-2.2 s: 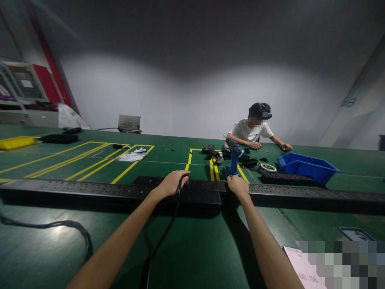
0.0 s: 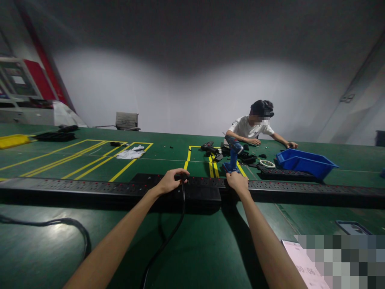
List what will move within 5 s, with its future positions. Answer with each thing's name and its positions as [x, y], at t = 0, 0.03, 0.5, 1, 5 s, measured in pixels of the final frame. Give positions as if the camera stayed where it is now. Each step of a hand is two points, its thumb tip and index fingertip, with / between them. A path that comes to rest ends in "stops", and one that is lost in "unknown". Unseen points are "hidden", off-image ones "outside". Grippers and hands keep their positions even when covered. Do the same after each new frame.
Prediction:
left hand: [187, 181]/[189, 175] [187, 181]/[189, 174] [185, 181]/[188, 173] [183, 181]/[186, 178] [192, 166]/[190, 170]
right hand: [228, 173]/[231, 178] [229, 173]/[231, 178] [192, 162]/[193, 165] [174, 159]/[178, 166] [181, 176]/[182, 170]

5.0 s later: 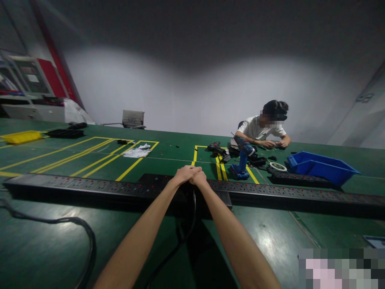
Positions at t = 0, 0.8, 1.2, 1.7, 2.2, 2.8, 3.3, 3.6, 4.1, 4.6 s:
left hand: [201, 168]/[198, 172] [192, 171]/[195, 168] [187, 176]/[192, 176] [189, 178]/[194, 179] stops

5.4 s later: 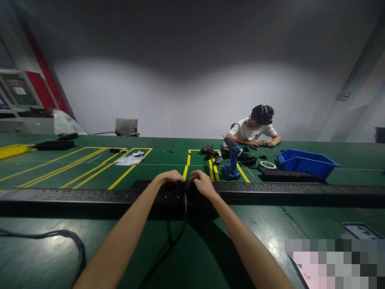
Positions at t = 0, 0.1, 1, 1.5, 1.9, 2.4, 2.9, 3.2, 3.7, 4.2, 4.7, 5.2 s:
right hand: [197, 181]/[191, 174] [197, 180]/[192, 174] [198, 180]/[191, 177] [196, 179]/[191, 177] [190, 181]/[189, 178] [191, 184]/[189, 179] [193, 186]/[188, 180] [193, 188]/[187, 179] [190, 189]/[186, 180] [190, 189]/[186, 181] [189, 189]/[183, 181] [188, 188]/[182, 184]

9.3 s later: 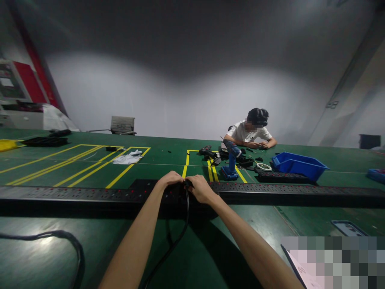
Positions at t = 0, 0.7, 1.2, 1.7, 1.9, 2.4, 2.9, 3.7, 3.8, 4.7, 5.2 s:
black power plug with cord: [187, 185] [194, 181] [215, 198] [221, 202] [223, 203] [221, 204] [223, 207] stops
right hand: [189, 187]/[185, 180] [191, 182]/[189, 171] [224, 207]/[209, 196] [225, 208]/[211, 198] [228, 212]/[212, 197] [227, 204]/[211, 196] [225, 201]/[214, 193] [238, 176]/[241, 180] [238, 177]/[241, 182] [235, 176]/[239, 183] [231, 175]/[234, 183]

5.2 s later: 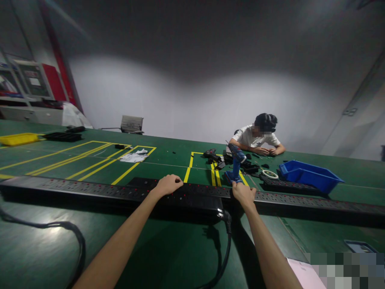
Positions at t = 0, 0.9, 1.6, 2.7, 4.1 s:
black power plug with cord: [225, 215] [225, 215] [225, 215] hidden [181, 181]
left hand: [183, 183]/[182, 183] [179, 182]/[177, 183] [178, 182]/[176, 183] [223, 238]/[240, 226] [188, 186]/[187, 180]

